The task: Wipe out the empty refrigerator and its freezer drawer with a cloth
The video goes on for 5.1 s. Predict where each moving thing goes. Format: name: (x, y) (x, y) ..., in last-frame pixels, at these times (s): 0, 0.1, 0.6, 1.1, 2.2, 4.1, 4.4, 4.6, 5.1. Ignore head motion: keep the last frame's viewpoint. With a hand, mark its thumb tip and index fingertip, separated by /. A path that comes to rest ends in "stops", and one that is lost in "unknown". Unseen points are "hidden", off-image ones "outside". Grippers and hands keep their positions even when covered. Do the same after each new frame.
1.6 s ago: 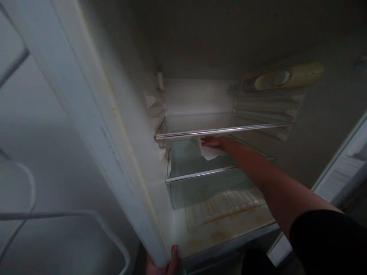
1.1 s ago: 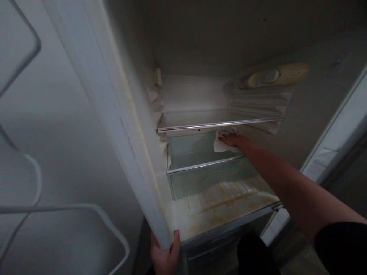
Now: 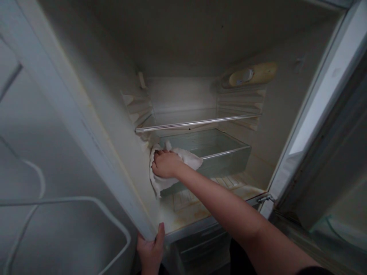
white cloth: (171, 168) (171, 169) (171, 170) (173, 170) (239, 165) (170, 209) (145, 176) (140, 159) (173, 204)
right hand: (150, 163)/(155, 161) (150, 164)/(155, 161) (150, 180)/(158, 168) (154, 177)/(160, 157) (244, 159)/(241, 158) (176, 210)/(166, 206) (123, 197)/(126, 181) (118, 184)/(123, 170) (174, 221)/(174, 209)

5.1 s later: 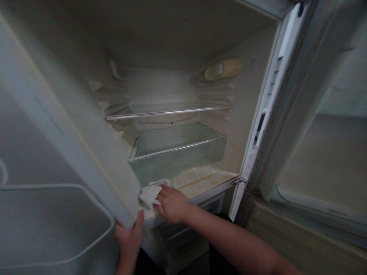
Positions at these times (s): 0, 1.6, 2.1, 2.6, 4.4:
white cloth: (153, 194) (169, 164) (191, 155) (215, 165) (195, 133)
right hand: (153, 208)/(153, 198) (151, 174)/(157, 164) (189, 166)/(189, 154) (198, 168)/(212, 165) (185, 131)/(192, 129)

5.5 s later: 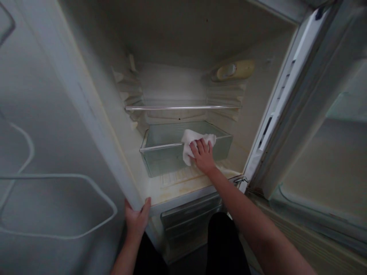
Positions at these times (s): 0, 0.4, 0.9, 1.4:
right hand: (189, 156)/(189, 142) (194, 159)/(196, 141) (197, 159)/(191, 146) (199, 161)/(191, 147)

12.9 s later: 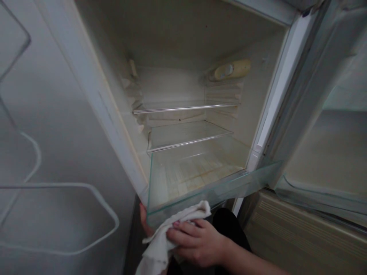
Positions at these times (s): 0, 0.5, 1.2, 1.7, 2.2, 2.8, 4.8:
white cloth: (166, 237) (251, 200) (218, 168) (201, 165) (166, 183) (226, 162) hidden
clear greenish plastic drawer: hidden (200, 183) (192, 160) (189, 145) stops
right hand: (180, 253)/(173, 248) (237, 211)/(233, 207) (209, 181)/(210, 170) (197, 173)/(195, 168) (163, 192)/(166, 187) (228, 168)/(227, 167) unknown

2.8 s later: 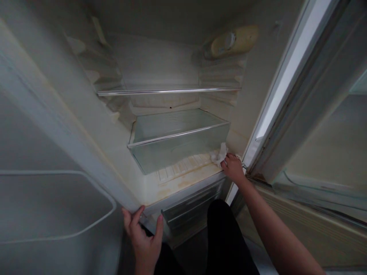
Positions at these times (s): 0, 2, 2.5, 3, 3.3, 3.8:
white cloth: (221, 155) hidden hidden hidden outside outside

